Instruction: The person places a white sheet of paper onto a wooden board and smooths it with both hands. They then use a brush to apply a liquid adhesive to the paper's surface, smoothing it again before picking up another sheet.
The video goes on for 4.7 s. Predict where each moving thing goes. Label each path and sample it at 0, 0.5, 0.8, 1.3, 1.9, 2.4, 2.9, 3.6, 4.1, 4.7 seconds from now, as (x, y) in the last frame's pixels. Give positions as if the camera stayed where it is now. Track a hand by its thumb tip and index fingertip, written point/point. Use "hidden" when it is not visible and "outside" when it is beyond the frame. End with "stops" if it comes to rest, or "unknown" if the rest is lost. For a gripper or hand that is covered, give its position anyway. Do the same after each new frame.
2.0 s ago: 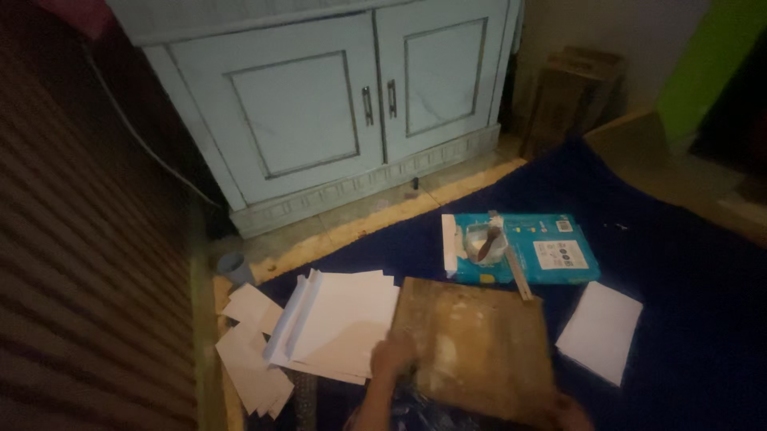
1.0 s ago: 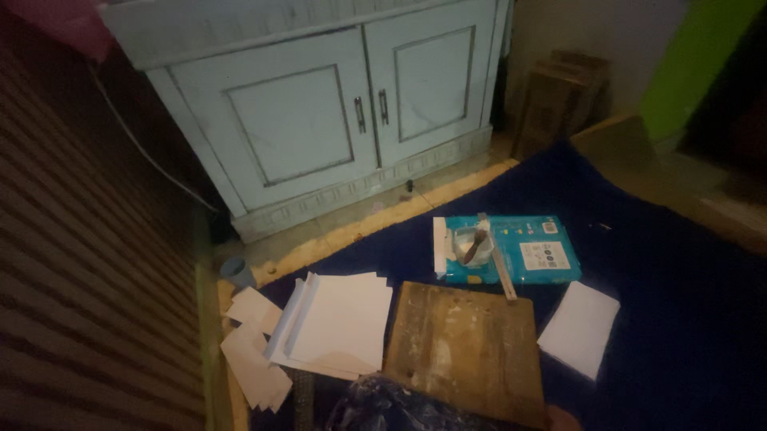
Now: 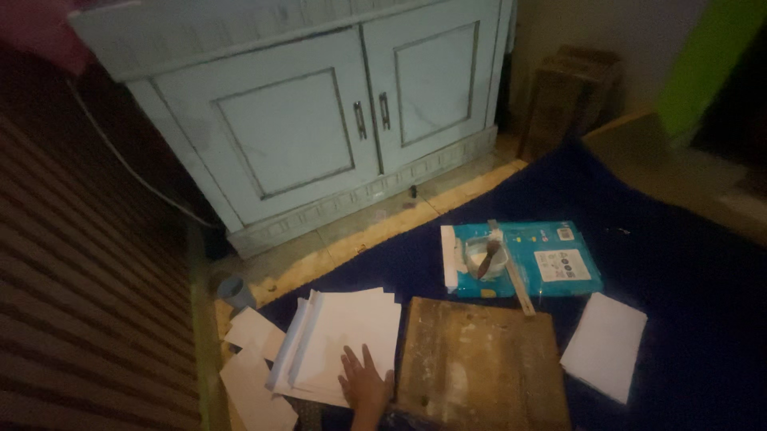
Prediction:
wooden board: (483, 378) (483, 381) (502, 386) (489, 386) (489, 392) (478, 387) stops
white paper sheet with folded edge: (345, 339) (345, 339) (345, 339) (333, 350) (351, 364) (453, 387) (470, 392) stops
left hand: (391, 374)/(361, 346) (392, 378)/(359, 355) (391, 378)/(355, 353) (385, 389)/(352, 362) (401, 378)/(401, 382) outside/(476, 381) outside/(472, 385) (392, 371)/(373, 353) (377, 402)/(339, 375) (377, 404)/(344, 375)

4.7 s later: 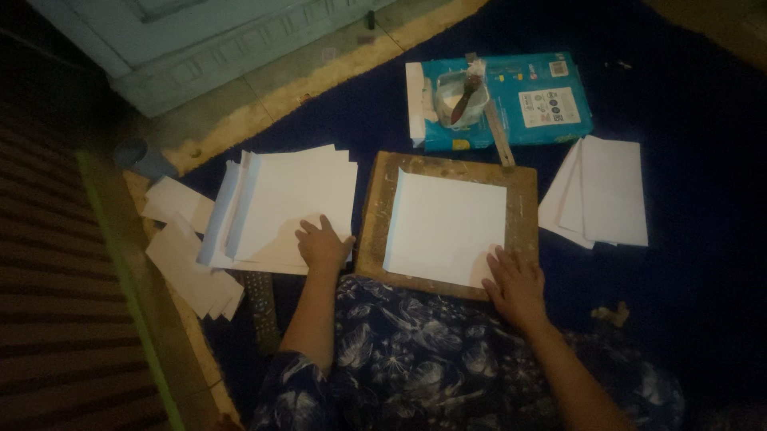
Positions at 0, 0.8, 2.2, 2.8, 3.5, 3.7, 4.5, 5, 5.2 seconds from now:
white paper sheet with folded edge: (291, 208) (372, 192) (453, 230) stops
left hand: (354, 239)/(318, 215) (418, 218)/(412, 219) (481, 270)/(460, 226) unknown
right hand: (486, 283)/(492, 256) (496, 280)/(504, 254) (513, 274)/(511, 248) (512, 276)/(510, 250) (514, 276)/(509, 250) (513, 276)/(508, 251) (486, 282)/(487, 260) stops

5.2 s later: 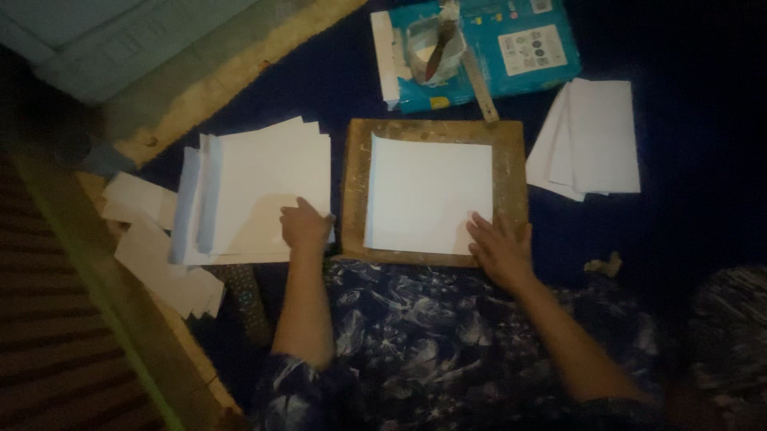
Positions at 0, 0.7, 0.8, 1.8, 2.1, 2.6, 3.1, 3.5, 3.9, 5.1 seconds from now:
white paper sheet with folded edge: (264, 192) (408, 199) (414, 201) (425, 203) stops
left hand: (331, 217)/(297, 204) (465, 232)/(462, 225) (469, 236)/(460, 230) (468, 234)/(445, 188) stops
right hand: (471, 248)/(470, 224) (473, 247)/(473, 225) (474, 248)/(475, 228) (490, 238)/(485, 213) stops

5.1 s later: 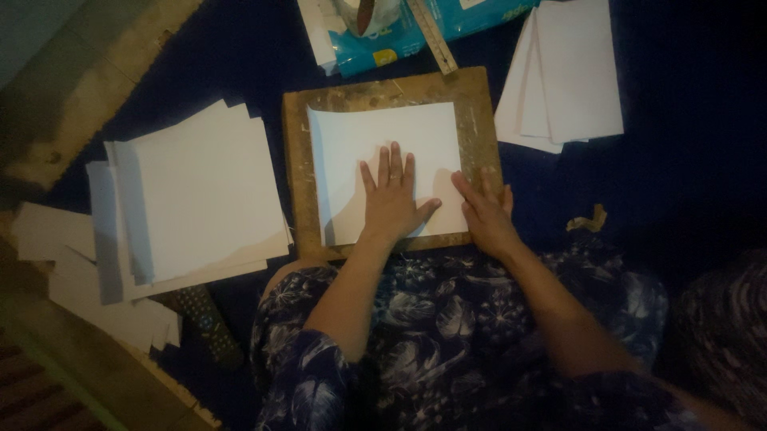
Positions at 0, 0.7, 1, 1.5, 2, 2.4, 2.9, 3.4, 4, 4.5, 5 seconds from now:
white paper sheet with folded edge: (195, 195) (195, 195) (195, 195) (191, 196) (343, 158) (369, 177) (378, 177) (371, 170) stops
left hand: (439, 202)/(408, 154) (372, 164)/(363, 153) (270, 204)/(222, 186) (274, 213)/(235, 201) (391, 201)/(392, 188) (419, 204)/(394, 165) (419, 204)/(390, 161) (421, 202)/(391, 158) (420, 199)/(390, 153) (421, 207)/(389, 149) (421, 210)/(391, 150)
right hand: (465, 205)/(455, 176) (433, 224)/(429, 196) (433, 224)/(429, 197) (435, 223)/(428, 197) (432, 220)/(429, 194) (436, 219)/(435, 193) (452, 207)/(442, 177) (456, 207)/(442, 177) (469, 139)/(465, 115) (445, 145)/(439, 116) (436, 154)/(435, 122)

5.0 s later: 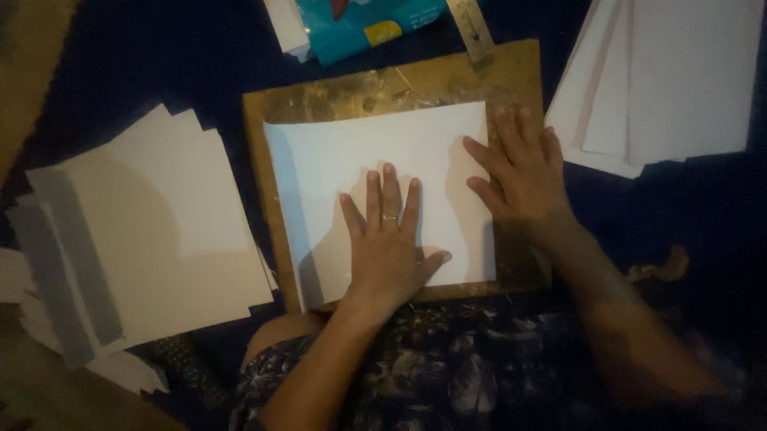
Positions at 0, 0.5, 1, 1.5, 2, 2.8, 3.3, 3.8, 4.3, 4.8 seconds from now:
white paper sheet with folded edge: (147, 227) (147, 227) (147, 227) (147, 227) (147, 227) (147, 227) (142, 233) (332, 220) (371, 212) (375, 213)
left hand: (448, 257)/(411, 181) (453, 260)/(413, 179) (452, 260)/(412, 180) (452, 260)/(413, 178) (451, 260)/(413, 179) (268, 241)/(194, 225) (220, 238)/(207, 245) (439, 240)/(408, 204) (433, 218)/(400, 169) (437, 220)/(407, 169)
right hand: (470, 182)/(470, 138) (469, 183)/(468, 137) (469, 182)/(466, 137) (468, 181)/(467, 136) (465, 181)/(466, 132) (433, 223)/(439, 166) (433, 223)/(440, 164) (433, 226)/(437, 165) (465, 181)/(451, 138) (487, 160)/(500, 100)

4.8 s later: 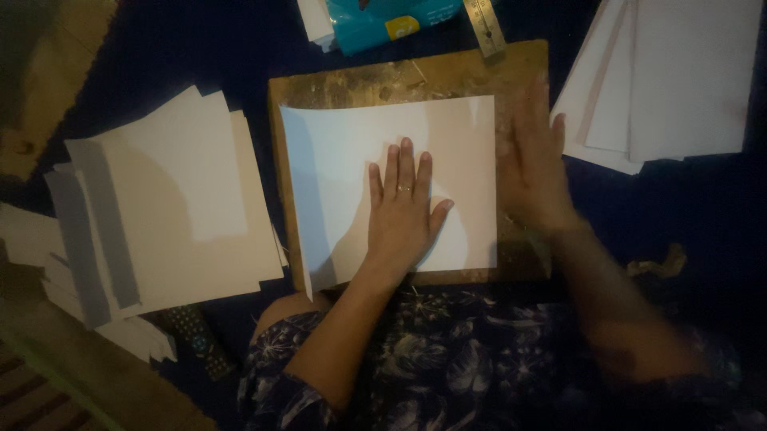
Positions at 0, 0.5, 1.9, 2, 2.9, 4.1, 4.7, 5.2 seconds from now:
left hand: (450, 203)/(423, 153) (450, 203)/(425, 152) (457, 201)/(430, 152) (456, 202)/(429, 153) (457, 202)/(429, 152) (428, 193)/(423, 148) (284, 227)/(219, 208) (275, 219)/(221, 204)
right hand: (500, 144)/(515, 89) (472, 165)/(476, 125) (471, 167)/(470, 129) (471, 166)/(470, 128) (471, 166)/(470, 127) (436, 219)/(436, 162) (426, 228)/(429, 165) (427, 231)/(429, 168)

